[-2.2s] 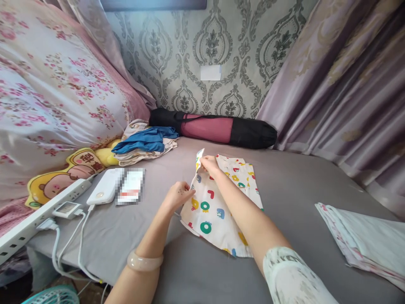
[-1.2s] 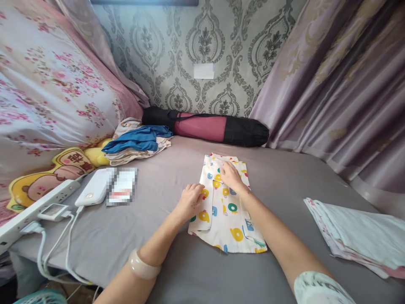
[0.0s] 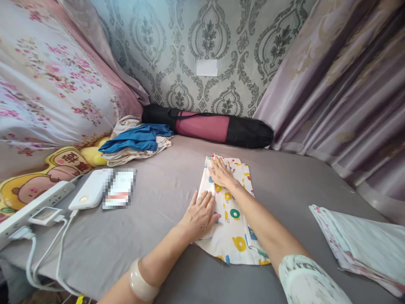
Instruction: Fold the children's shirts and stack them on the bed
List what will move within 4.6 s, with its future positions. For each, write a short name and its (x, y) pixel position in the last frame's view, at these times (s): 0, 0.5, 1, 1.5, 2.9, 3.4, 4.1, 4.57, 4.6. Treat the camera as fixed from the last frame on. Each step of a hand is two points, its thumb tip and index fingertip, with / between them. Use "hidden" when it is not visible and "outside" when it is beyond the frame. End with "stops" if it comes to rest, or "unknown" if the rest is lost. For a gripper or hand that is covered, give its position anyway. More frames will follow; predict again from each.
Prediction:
left hand: (220, 215)/(216, 198) (222, 217)/(217, 199) (222, 219)/(217, 200) (224, 223)/(219, 203) (224, 222)/(216, 202) (222, 203)/(218, 188) (225, 239)/(219, 211) (209, 259)/(213, 234) (208, 257)/(212, 235)
right hand: (210, 169)/(211, 160) (210, 167)/(212, 161) (209, 161)/(210, 156) (216, 168)/(220, 161) (221, 174)/(223, 166) (231, 195)/(232, 183) (231, 231)/(231, 209) (252, 264)/(245, 236) (255, 264)/(247, 239)

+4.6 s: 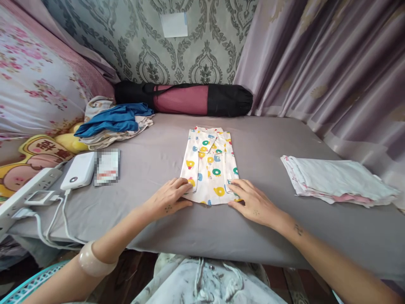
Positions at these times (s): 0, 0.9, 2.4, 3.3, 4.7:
white children's shirt with colorful letters: (210, 167) (210, 165) (210, 152) stops
left hand: (192, 203)/(195, 188) (181, 182)/(187, 181) (208, 182)/(207, 166) (197, 173)/(202, 163) (206, 174)/(209, 163)
right hand: (230, 201)/(225, 187) (243, 189)/(232, 186) (209, 183)/(205, 169) (222, 176)/(215, 165) (215, 173)/(208, 162)

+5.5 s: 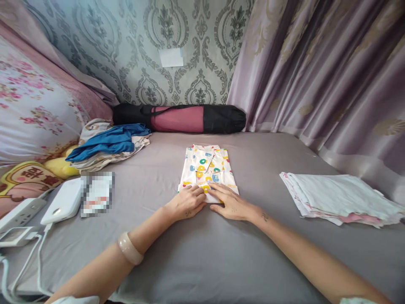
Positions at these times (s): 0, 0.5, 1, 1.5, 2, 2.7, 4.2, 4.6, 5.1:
left hand: (206, 203)/(203, 202) (199, 195)/(200, 192) (179, 197)/(194, 192) (188, 172)/(188, 172) (190, 161)/(190, 164) (188, 162)/(187, 163) (201, 168)/(197, 161) (194, 167)/(192, 161) (183, 165)/(185, 161)
right hand: (211, 207)/(206, 192) (235, 192)/(221, 185) (246, 198)/(225, 192) (238, 175)/(234, 174) (231, 163)/(231, 165) (236, 166)/(233, 165) (222, 168)/(225, 161) (221, 168)/(223, 160) (205, 172)/(207, 163)

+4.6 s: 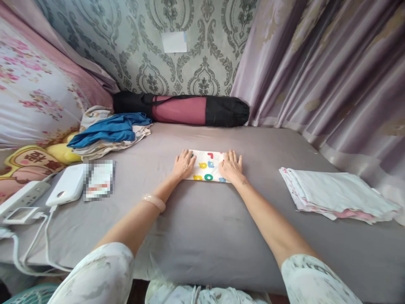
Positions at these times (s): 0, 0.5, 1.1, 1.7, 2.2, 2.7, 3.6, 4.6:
left hand: (194, 158)/(193, 153) (184, 156)/(186, 152) (181, 157)/(184, 152) (179, 157)/(183, 152) (175, 152)/(181, 151) (177, 152)/(183, 152) (194, 165)/(196, 157) (200, 159)/(201, 155)
right hand: (221, 161)/(224, 152) (205, 164)/(208, 155) (199, 162)/(201, 153) (187, 161)/(189, 152) (183, 161)/(185, 153) (185, 160)/(188, 152) (207, 163)/(210, 156) (213, 159)/(214, 152)

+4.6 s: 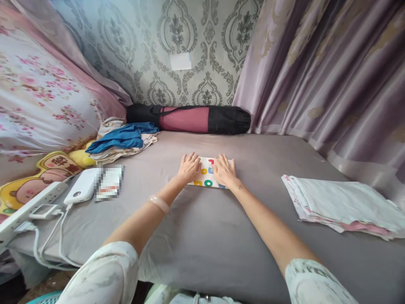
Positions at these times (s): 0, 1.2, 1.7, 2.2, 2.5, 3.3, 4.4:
white children's shirt with colorful letters: (209, 173) (211, 174) (211, 174) (211, 168) (211, 140) (210, 163) (211, 164)
left hand: (200, 166)/(202, 162) (199, 161)/(199, 159) (198, 163)/(198, 161) (196, 155)/(199, 154) (195, 136)/(198, 134) (185, 172)/(199, 170) (209, 158)/(208, 156)
right hand: (214, 166)/(215, 159) (222, 163)/(223, 162) (224, 167)/(224, 165) (228, 159)/(226, 155) (231, 142)/(226, 141) (232, 175)/(222, 171) (211, 159)/(210, 153)

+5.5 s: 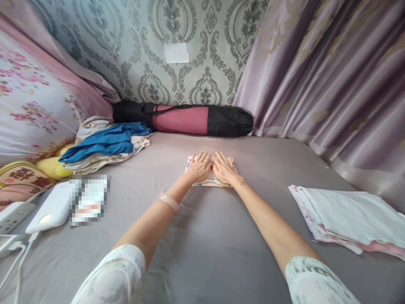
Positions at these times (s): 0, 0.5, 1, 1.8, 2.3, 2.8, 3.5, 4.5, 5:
white children's shirt with colorful letters: (211, 171) (212, 172) (212, 172) (211, 173) (211, 171) (211, 172) (211, 172) (211, 171) (230, 178)
left hand: (210, 164)/(209, 156) (209, 166)/(207, 158) (204, 166)/(202, 159) (209, 172)/(203, 164) (204, 172)/(198, 163) (198, 171)/(192, 163) (190, 170)/(187, 169) (192, 165)/(188, 168) (212, 165)/(209, 167)
right hand: (215, 165)/(214, 156) (216, 166)/(214, 158) (222, 166)/(222, 158) (212, 172)/(213, 162) (219, 171)/(221, 163) (226, 172)/(229, 164) (233, 172)/(235, 171) (232, 169)/(232, 173) (256, 177)/(253, 176)

